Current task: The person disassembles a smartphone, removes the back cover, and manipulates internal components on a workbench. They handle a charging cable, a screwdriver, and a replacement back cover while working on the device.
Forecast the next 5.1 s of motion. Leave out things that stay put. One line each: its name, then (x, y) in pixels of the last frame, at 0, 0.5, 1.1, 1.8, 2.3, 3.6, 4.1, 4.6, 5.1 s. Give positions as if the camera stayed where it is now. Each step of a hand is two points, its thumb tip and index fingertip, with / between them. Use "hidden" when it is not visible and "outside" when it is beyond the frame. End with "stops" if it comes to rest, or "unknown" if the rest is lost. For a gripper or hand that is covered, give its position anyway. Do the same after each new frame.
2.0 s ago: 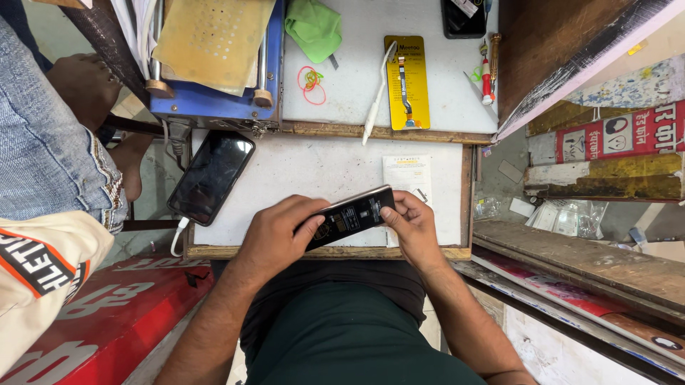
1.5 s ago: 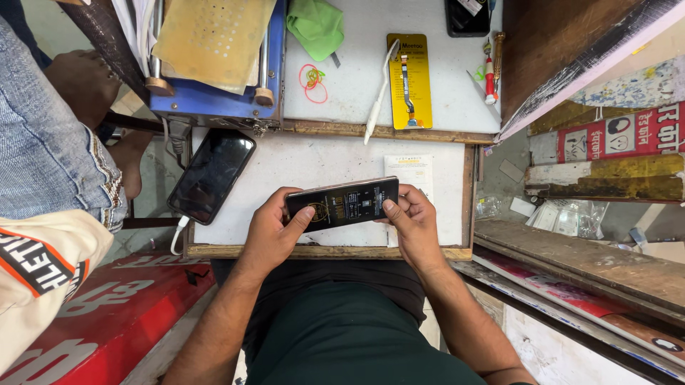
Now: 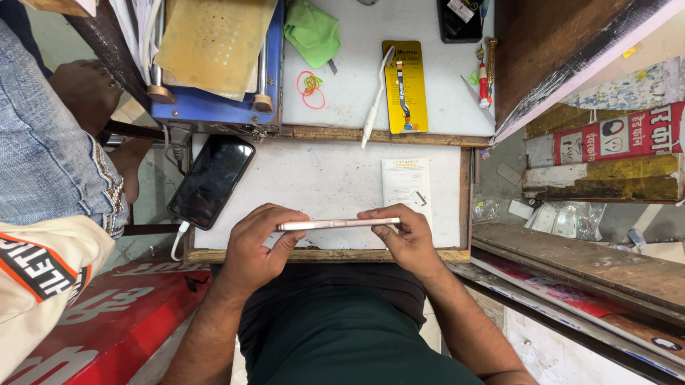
black phone with gold-printed screen protector: (338, 224) (317, 197) (303, 194) (303, 194) (301, 193) (299, 191) (320, 187) stops
white toothbrush: (376, 98) (376, 98) (369, 95) (491, 47) (484, 35) (495, 50) stops
yellow card with flex cable: (406, 87) (406, 87) (406, 87) (406, 87) (406, 87) (370, 71) stops
left hand: (302, 233)/(299, 216) (325, 206)/(327, 199) (309, 202)/(311, 192) (308, 200)/(310, 191) (307, 198)/(307, 190) (305, 196)/(308, 188) (325, 194)/(328, 188) stops
right hand: (375, 228)/(374, 218) (350, 227)/(344, 211) (351, 157)/(353, 135) (483, 108)/(490, 89) (468, 77)/(465, 70) (361, 72)/(374, 37) (345, 210)/(340, 205) (420, 35)/outside outside

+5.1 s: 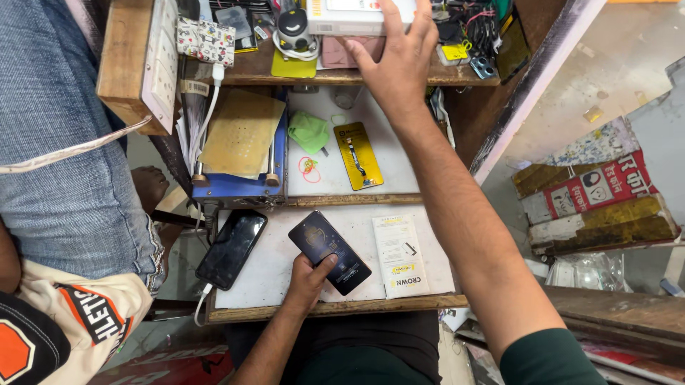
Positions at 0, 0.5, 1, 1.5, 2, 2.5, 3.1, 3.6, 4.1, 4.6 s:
black phone with gold-printed screen protector: (330, 253) (328, 255) (324, 251) (340, 260) (333, 246) (352, 253) (333, 254) (338, 257) (347, 261) (344, 253)
left hand: (333, 258)/(335, 253) (331, 260)/(334, 254) (330, 257)/(334, 248) (327, 259)/(291, 228) (348, 261)/(326, 232) (372, 267)/(346, 226) (325, 279)/(332, 226) (333, 280)/(340, 230) (338, 282)/(350, 229) (337, 279)/(345, 226)
right hand: (353, 46)/(381, 2) (368, 72)/(406, 29) (351, 265)/(348, 253) (363, 277)/(362, 260) (355, 272)/(351, 259) (375, 238)/(367, 223) (356, 246)/(354, 238) (356, 251)/(355, 244) (360, 234)/(348, 240) (365, 226)/(349, 237)

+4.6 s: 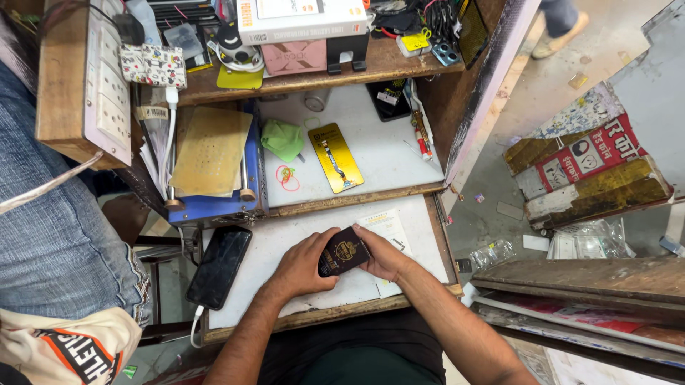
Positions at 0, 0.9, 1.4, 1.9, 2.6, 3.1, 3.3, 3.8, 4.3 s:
left hand: (334, 282)/(336, 228) (330, 282)/(335, 225) (330, 282)/(335, 226) (332, 280)/(336, 224) (336, 272)/(331, 216) (316, 260)/(311, 247) (312, 263)/(308, 250) (316, 271)/(311, 258) (340, 271)/(339, 255)
right hand: (357, 225)/(342, 237) (353, 225)/(346, 235) (354, 225)/(353, 234) (366, 250)/(360, 249) (360, 243)/(349, 247) (360, 251)/(355, 246) (358, 253)/(355, 241) (359, 255)/(357, 246) (350, 265)/(349, 255)

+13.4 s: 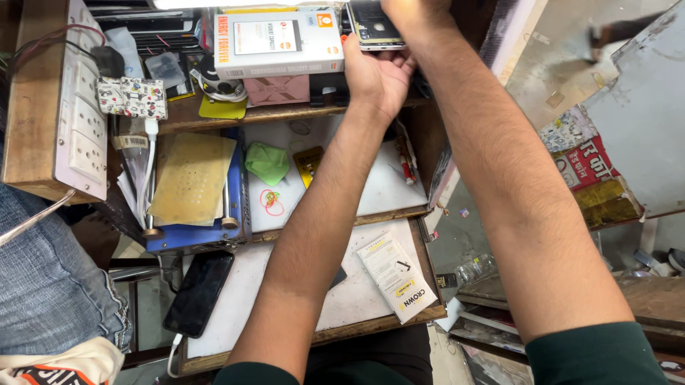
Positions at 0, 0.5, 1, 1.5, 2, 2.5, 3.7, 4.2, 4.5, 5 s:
phone body with bare grey face: (377, 44) (381, 54) (386, 110) (359, 135) (291, 279) (279, 290) (292, 296) (268, 293) stops
black phone back cover with yellowed edges: (372, 19) (380, 35) (391, 92) (381, 146) (410, 81) (443, 5) hidden hidden hidden hidden
left hand: (354, 28)/(390, 17) (355, 47)/(398, 43) (364, 110)/(402, 114) (357, 175)/(359, 156) (276, 316)/(284, 288) (265, 331)/(274, 300) (276, 337)/(284, 305) (251, 334)/(266, 303) (240, 335)/(262, 305) (241, 335)/(266, 302)

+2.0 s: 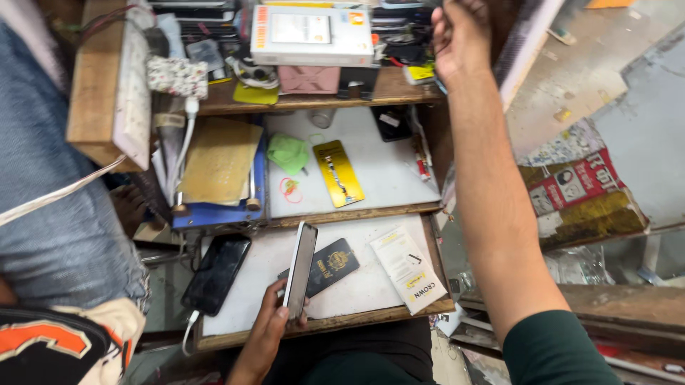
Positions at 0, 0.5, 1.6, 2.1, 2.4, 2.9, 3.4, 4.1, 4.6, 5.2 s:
black phone with gold-printed screen protector: (324, 267) (324, 267) (324, 267) (324, 267) (324, 267) (324, 267) (321, 274) (409, 256) (405, 244) (364, 140)
white Crown paper packet: (408, 269) (408, 269) (408, 269) (408, 269) (408, 269) (408, 269) (408, 269) (408, 269) (383, 252) (345, 149)
phone body with bare grey face: (301, 271) (289, 280) (301, 287) (279, 283) (273, 284) (279, 282) (264, 284) (273, 279) (295, 283) (310, 276)
black phone back cover with yellowed edges: (428, 83) (464, 13) hidden hidden hidden hidden hidden hidden hidden hidden
left hand: (285, 305)/(293, 280) (275, 319)/(283, 291) (285, 326)/(293, 296) (261, 320)/(275, 293) (251, 321)/(272, 295) (253, 320)/(277, 291) (237, 324)/(264, 293) (246, 321)/(274, 286) (273, 315)/(287, 290) (274, 290)/(302, 282)

